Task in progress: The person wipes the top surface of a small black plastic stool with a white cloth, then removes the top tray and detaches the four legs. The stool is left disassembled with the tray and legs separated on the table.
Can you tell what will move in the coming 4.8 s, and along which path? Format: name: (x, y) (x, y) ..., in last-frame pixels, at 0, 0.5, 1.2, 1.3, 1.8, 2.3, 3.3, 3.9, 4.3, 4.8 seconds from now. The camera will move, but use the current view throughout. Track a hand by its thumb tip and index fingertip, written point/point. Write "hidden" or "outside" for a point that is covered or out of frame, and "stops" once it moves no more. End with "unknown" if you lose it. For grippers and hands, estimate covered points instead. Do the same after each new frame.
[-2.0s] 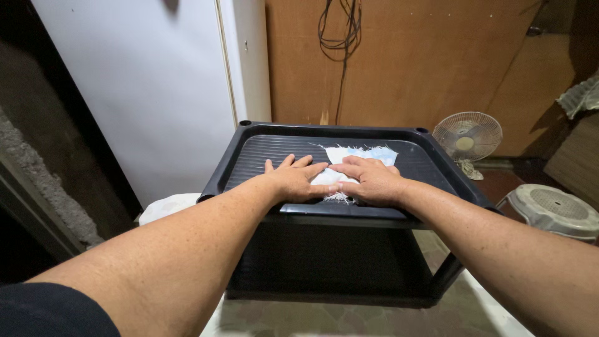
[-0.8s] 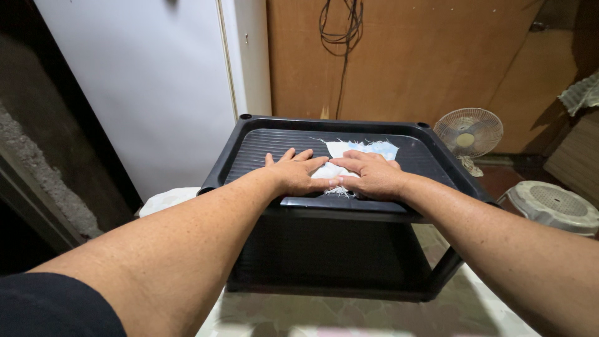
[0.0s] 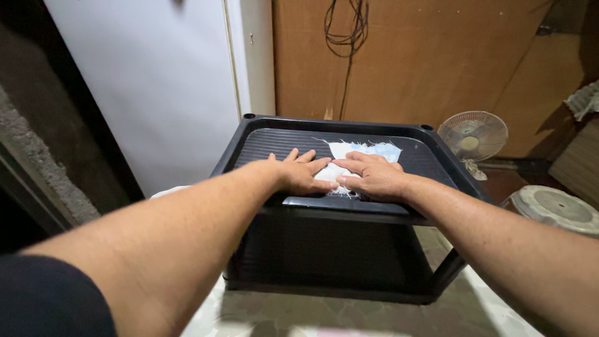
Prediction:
white frayed cloth: (350, 165) (341, 167) (337, 168) (337, 174) (371, 153) (295, 169) (389, 182) (410, 181) (395, 177) (401, 174)
left hand: (337, 188)/(328, 160) (244, 161)/(252, 136) (237, 163)/(246, 134) (241, 161)/(236, 132) (241, 155)/(227, 133) (241, 155)/(227, 132) (245, 155)/(234, 134) (251, 154)/(253, 139) (249, 151)/(249, 138) (246, 148)/(244, 138)
right hand: (340, 180)/(336, 163) (338, 178)/(334, 162) (338, 172)/(339, 162) (345, 178)/(342, 170) (370, 157)/(379, 136) (302, 184)/(288, 168) (402, 192)/(392, 180) (420, 189)/(415, 180) (385, 191)/(397, 183) (403, 182)/(401, 180)

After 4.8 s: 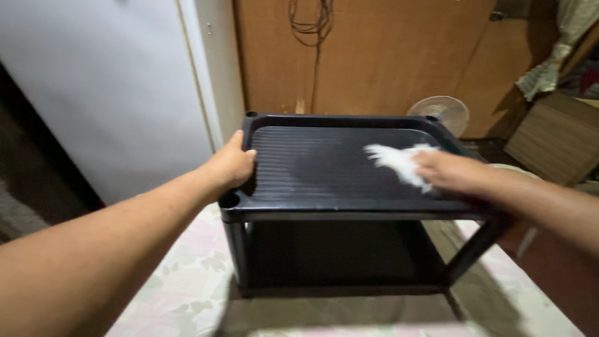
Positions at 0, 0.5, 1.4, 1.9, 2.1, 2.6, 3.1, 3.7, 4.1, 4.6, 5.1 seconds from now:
white frayed cloth: (408, 163) (302, 147) (332, 132) (322, 134) (412, 136) (423, 158) (428, 177) (265, 177) (269, 228) (451, 219) (372, 153)
left hand: (254, 150)/(248, 140) (252, 147)/(239, 135) (253, 151)/(245, 141) (251, 156)/(242, 141) (248, 154)/(238, 140) (247, 149)/(236, 133) (251, 148)/(239, 129) (248, 147)/(237, 132) (252, 145)/(243, 133) (254, 145)/(245, 142) (251, 144)/(243, 150)
right hand: (412, 171)/(408, 169) (301, 160)/(310, 157) (324, 143)/(342, 133) (334, 142)/(331, 136) (432, 155)/(426, 150) (420, 136)/(410, 150) (438, 136)/(439, 138) (282, 186)/(272, 175) (271, 204)/(273, 199) (447, 188)/(445, 187) (381, 101)/(372, 95)

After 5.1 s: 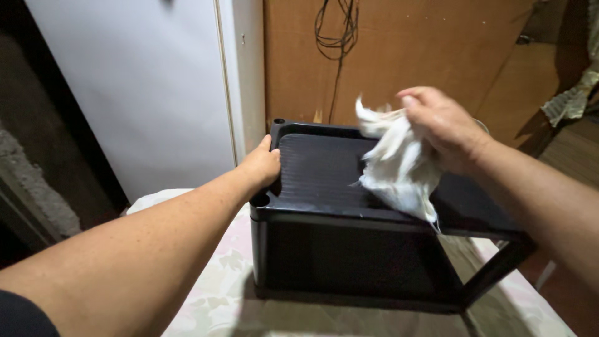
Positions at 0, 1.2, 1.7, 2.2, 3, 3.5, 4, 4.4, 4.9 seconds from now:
white frayed cloth: (401, 161) (427, 150) (358, 163) (430, 172) (391, 170) (336, 154) (436, 165) (321, 164) (419, 179)
left hand: (280, 144)/(271, 149) (278, 150)/(270, 160) (278, 148)/(270, 162) (285, 146)/(273, 160) (282, 148)/(272, 153) stops
right hand: (414, 110)/(404, 104) (415, 158)/(418, 158) (368, 179)/(359, 169) (438, 191)/(428, 181) (403, 184)/(393, 171) (340, 170)/(339, 170) (438, 175)/(435, 173) (329, 176)/(319, 169) (425, 198)/(422, 198)

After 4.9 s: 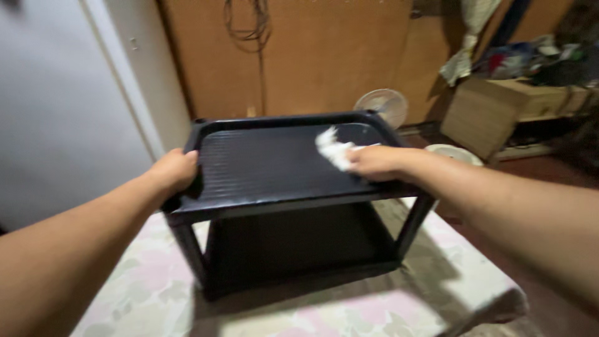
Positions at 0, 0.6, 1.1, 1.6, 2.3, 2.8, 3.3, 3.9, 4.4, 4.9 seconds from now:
white frayed cloth: (343, 153) (341, 149) (282, 125) (342, 118) (203, 128) (365, 131) (313, 151) (315, 159) (407, 145) (371, 118)
right hand: (351, 169)/(351, 170) (357, 160)/(346, 151) (256, 139)/(270, 124) (344, 113)/(341, 111) (191, 130)/(185, 119) (361, 146)/(347, 134) (314, 152)/(316, 163) (358, 172)/(319, 166) (415, 155)/(405, 148) (378, 123)/(371, 120)

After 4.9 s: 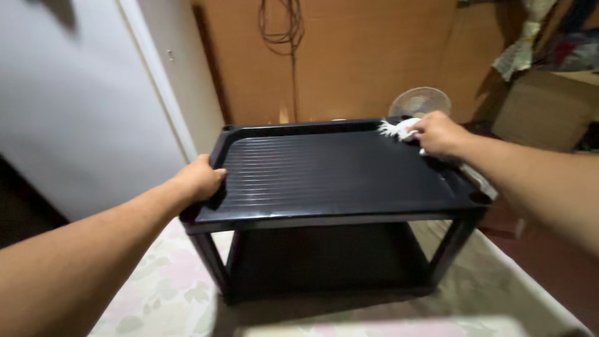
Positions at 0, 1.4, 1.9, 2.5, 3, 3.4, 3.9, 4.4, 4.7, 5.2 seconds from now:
white frayed cloth: (410, 131) (406, 128) (424, 148) (400, 150) (397, 133) (402, 169) (400, 142) (390, 149) (392, 168) (279, 171)
left hand: (226, 170)/(217, 168) (231, 170)/(218, 165) (230, 168)/(216, 163) (228, 169)/(217, 164) (231, 169)/(217, 167) (235, 168)/(219, 163) (234, 168)/(226, 168) (235, 165)/(225, 166) (238, 163)/(229, 166) (233, 156)/(223, 165)
right hand: (418, 136)/(410, 132) (424, 137)/(412, 134) (440, 162)/(427, 157) (388, 166)/(386, 154) (372, 149)/(383, 136) (397, 187)/(398, 175) (374, 148)/(379, 134) (366, 165)/(370, 147) (394, 191)/(380, 175) (276, 190)/(269, 176)

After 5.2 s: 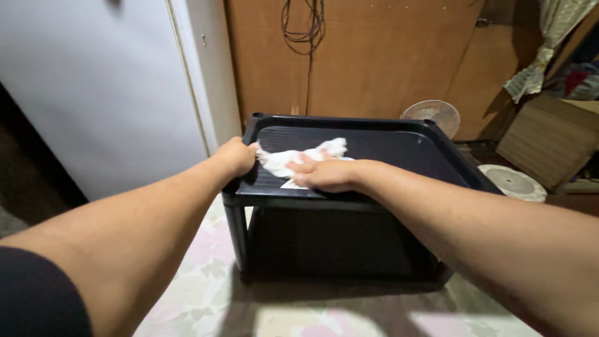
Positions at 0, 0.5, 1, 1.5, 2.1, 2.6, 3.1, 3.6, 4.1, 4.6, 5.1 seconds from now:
white frayed cloth: (301, 161) (369, 161) (267, 152) (353, 136) (391, 148) (322, 182) (420, 189) (401, 183) (344, 158) (414, 160) (339, 163)
left hand: (257, 142)/(245, 150) (255, 141)/(253, 153) (227, 163)/(238, 172) (225, 155)/(233, 164) (241, 156)/(246, 164) (257, 155)/(251, 151) (257, 145)/(242, 145) (252, 149)/(238, 149) (253, 149)/(240, 150) (255, 149)/(242, 140) (355, 161)/(348, 140)
right hand: (298, 178)/(289, 165) (359, 173)/(355, 160) (256, 172)/(250, 154) (346, 148)/(338, 134) (388, 155)/(392, 158) (311, 211)/(305, 190) (423, 191)/(426, 203) (394, 185)/(394, 183) (334, 176)/(334, 160) (407, 166)/(401, 149) (389, 153)/(391, 145)

